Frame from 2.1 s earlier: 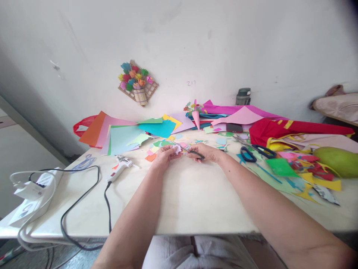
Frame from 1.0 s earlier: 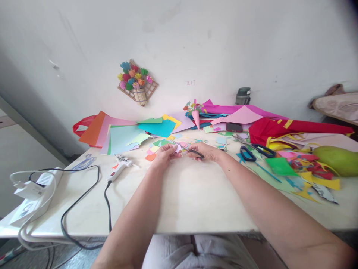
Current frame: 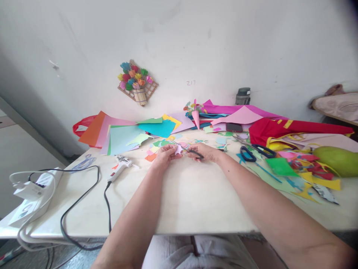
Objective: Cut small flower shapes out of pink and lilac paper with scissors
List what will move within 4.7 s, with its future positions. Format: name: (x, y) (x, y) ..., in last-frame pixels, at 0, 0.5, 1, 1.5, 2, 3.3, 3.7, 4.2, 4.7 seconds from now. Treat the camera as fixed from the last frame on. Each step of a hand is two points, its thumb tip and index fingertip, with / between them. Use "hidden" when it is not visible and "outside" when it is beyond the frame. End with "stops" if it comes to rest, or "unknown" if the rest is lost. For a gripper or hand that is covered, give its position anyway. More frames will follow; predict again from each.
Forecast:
small dark-handled scissors: (189, 150) (188, 151) (188, 150) (188, 150) (188, 150) (190, 147) (191, 143) stops
left hand: (179, 147)/(176, 149) (179, 147)/(177, 149) (179, 147)/(177, 150) (180, 147)/(177, 149) (179, 147)/(177, 149) (181, 147)/(178, 149) (186, 151)/(182, 151) (185, 151)/(180, 153) (182, 149)/(178, 151)
right hand: (184, 158)/(189, 156) (184, 158)/(189, 156) (184, 158)/(189, 157) (184, 158)/(189, 157) (184, 157)/(189, 156) (183, 155)/(188, 151) (184, 151)/(187, 145) (185, 149)/(186, 142) (182, 150)/(185, 144)

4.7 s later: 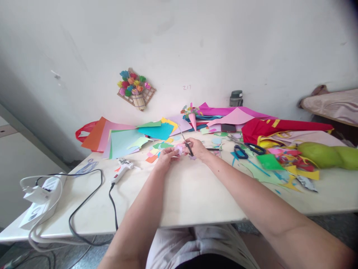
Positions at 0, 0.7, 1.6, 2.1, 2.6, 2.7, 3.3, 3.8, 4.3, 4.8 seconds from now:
right hand: (181, 151)/(183, 144) (184, 149)/(185, 142) (184, 149)/(183, 142) (186, 151)/(186, 145) (184, 156)/(188, 154) (184, 155)/(187, 152) (183, 144)/(186, 141) (181, 144)/(184, 142) (179, 153)/(181, 144) (182, 145)/(187, 140)

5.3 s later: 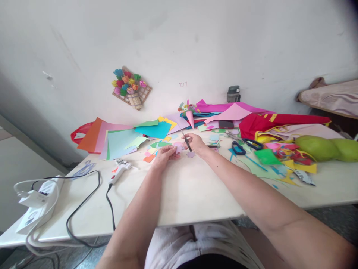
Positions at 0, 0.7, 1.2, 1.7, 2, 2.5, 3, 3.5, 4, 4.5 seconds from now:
small dark-handled scissors: (186, 139) (184, 141) (185, 144) (184, 147) stops
right hand: (181, 146)/(182, 139) (181, 148)/(181, 140) (177, 148)/(183, 149) (180, 151)/(185, 153) (180, 152)/(185, 154) (180, 153)/(186, 154) (180, 153)/(186, 154) (182, 155)/(185, 154) stops

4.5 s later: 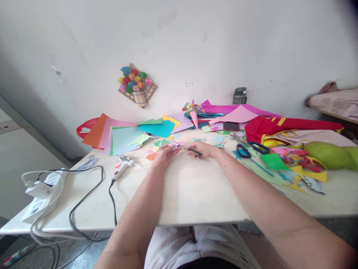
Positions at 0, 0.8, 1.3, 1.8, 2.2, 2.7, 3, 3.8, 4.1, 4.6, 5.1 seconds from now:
small dark-handled scissors: (188, 149) (189, 147) (191, 140) (190, 140) (191, 139) (191, 140) (191, 140) (190, 141) (190, 141) (193, 137) (190, 141)
small lilac paper flower piece: (176, 148) (178, 148) (181, 149) stops
left hand: (176, 145)/(173, 146) (179, 146)/(175, 148) (182, 149)/(179, 149) (182, 151)/(180, 148) (182, 147)/(180, 148) (182, 147)/(179, 150) (178, 146)/(178, 147) (182, 147)/(180, 144) (181, 146)/(180, 148) (181, 148)/(178, 149) (179, 143)/(178, 149)
right hand: (187, 155)/(188, 154) (185, 152)/(189, 153) (183, 147)/(186, 141) (187, 147)/(186, 140) (185, 145)/(188, 138) (186, 146)/(187, 140) (186, 146)/(187, 139) (186, 146)/(186, 139) (186, 147)/(185, 140) (188, 143)/(190, 137) (186, 147)/(186, 140)

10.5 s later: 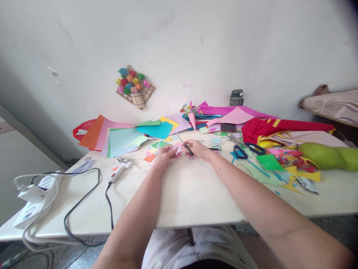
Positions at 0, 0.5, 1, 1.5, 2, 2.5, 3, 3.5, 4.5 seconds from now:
right hand: (180, 151)/(182, 147) (179, 148)/(182, 151) (178, 150)/(182, 153) (177, 152)/(182, 154) (177, 152)/(181, 154) (177, 153)/(179, 154) (177, 154)/(179, 154) (177, 152)/(181, 154) (178, 153)/(184, 155)

